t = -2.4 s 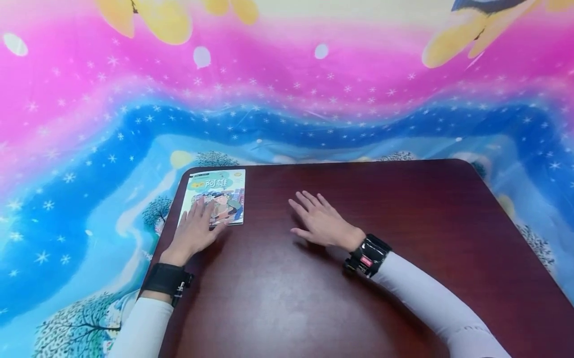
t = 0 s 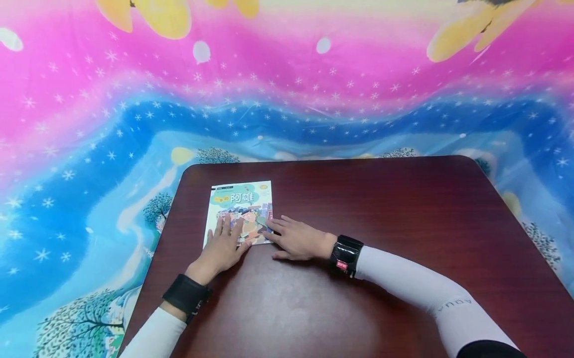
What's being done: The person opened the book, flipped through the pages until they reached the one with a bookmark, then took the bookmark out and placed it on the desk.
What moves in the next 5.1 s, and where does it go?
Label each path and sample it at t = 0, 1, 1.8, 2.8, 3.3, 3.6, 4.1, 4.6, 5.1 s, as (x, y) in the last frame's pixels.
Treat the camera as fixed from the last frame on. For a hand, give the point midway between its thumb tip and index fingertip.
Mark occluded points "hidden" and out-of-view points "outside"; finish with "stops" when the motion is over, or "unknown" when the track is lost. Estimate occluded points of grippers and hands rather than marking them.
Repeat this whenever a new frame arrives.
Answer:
illustrated children's book: (239, 213) (270, 221) (294, 226) stops
right hand: (269, 245) (303, 255) (329, 263) (322, 254) (322, 255) (321, 249) (323, 244) (326, 238) (315, 249)

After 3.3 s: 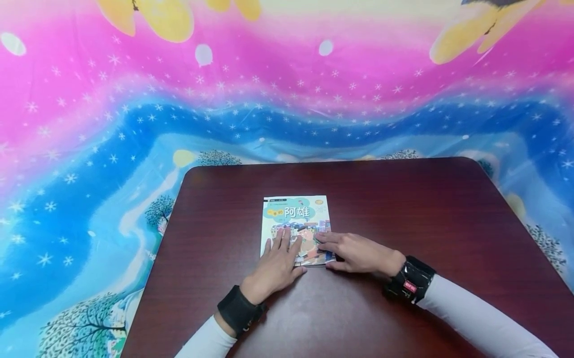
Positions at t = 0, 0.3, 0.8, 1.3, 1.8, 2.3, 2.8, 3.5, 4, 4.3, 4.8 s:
illustrated children's book: (297, 230) (297, 230) (297, 230) (296, 227) (294, 228) (293, 228) (282, 229) (265, 229) stops
left hand: (306, 252) (307, 251) (305, 247) (293, 241) (280, 239) (273, 244) (257, 250) (252, 259) (256, 267) stops
right hand: (324, 257) (323, 251) (325, 246) (328, 240) (318, 251) unknown

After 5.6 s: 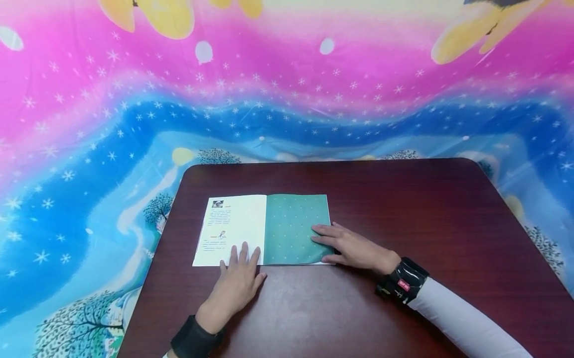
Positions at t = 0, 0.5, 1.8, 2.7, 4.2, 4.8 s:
left hand: (264, 263) (267, 262) (271, 258) (269, 258) (246, 240) (241, 236)
right hand: (320, 251) (320, 247) (322, 229) (329, 228) (321, 251) unknown

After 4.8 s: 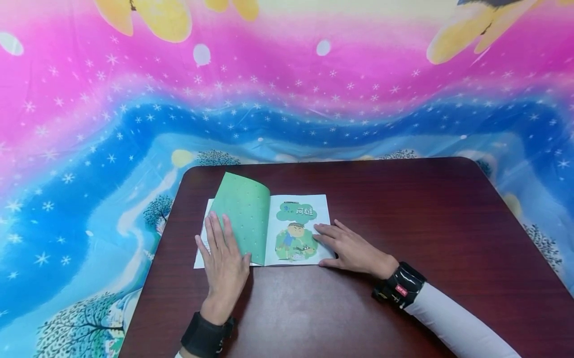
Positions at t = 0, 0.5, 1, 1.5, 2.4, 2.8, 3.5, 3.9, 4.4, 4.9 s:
left hand: (240, 237) (256, 246) (259, 250) (265, 251) (271, 254) (276, 252) (271, 249) (269, 252) (270, 247) (266, 237)

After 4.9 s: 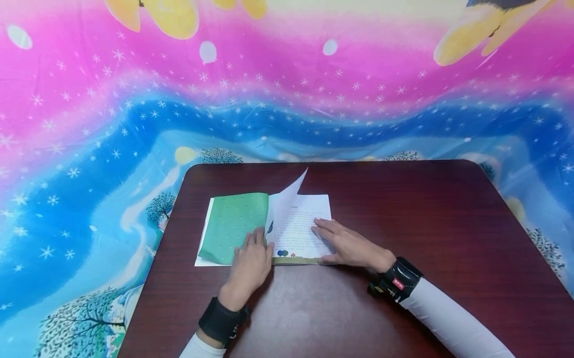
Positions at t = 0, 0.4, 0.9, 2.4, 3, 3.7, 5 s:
left hand: (269, 236) (257, 229) (252, 228) (271, 242) (276, 246) unknown

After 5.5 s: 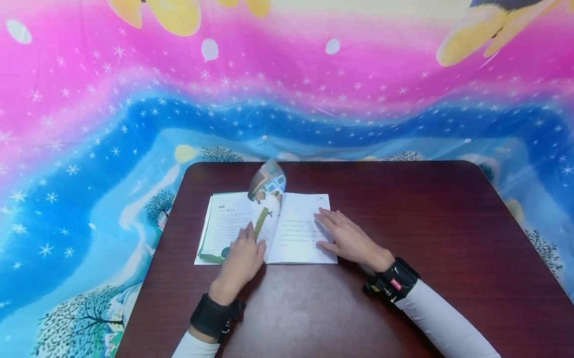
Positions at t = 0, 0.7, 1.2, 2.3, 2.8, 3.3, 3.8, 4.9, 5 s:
left hand: (259, 232) (245, 225) (254, 236) (270, 244) (284, 250) (279, 244) (268, 234) (245, 230) (246, 232)
right hand: (319, 231) (318, 240) (318, 243) (317, 241) (319, 231) (326, 217) (320, 229) unknown

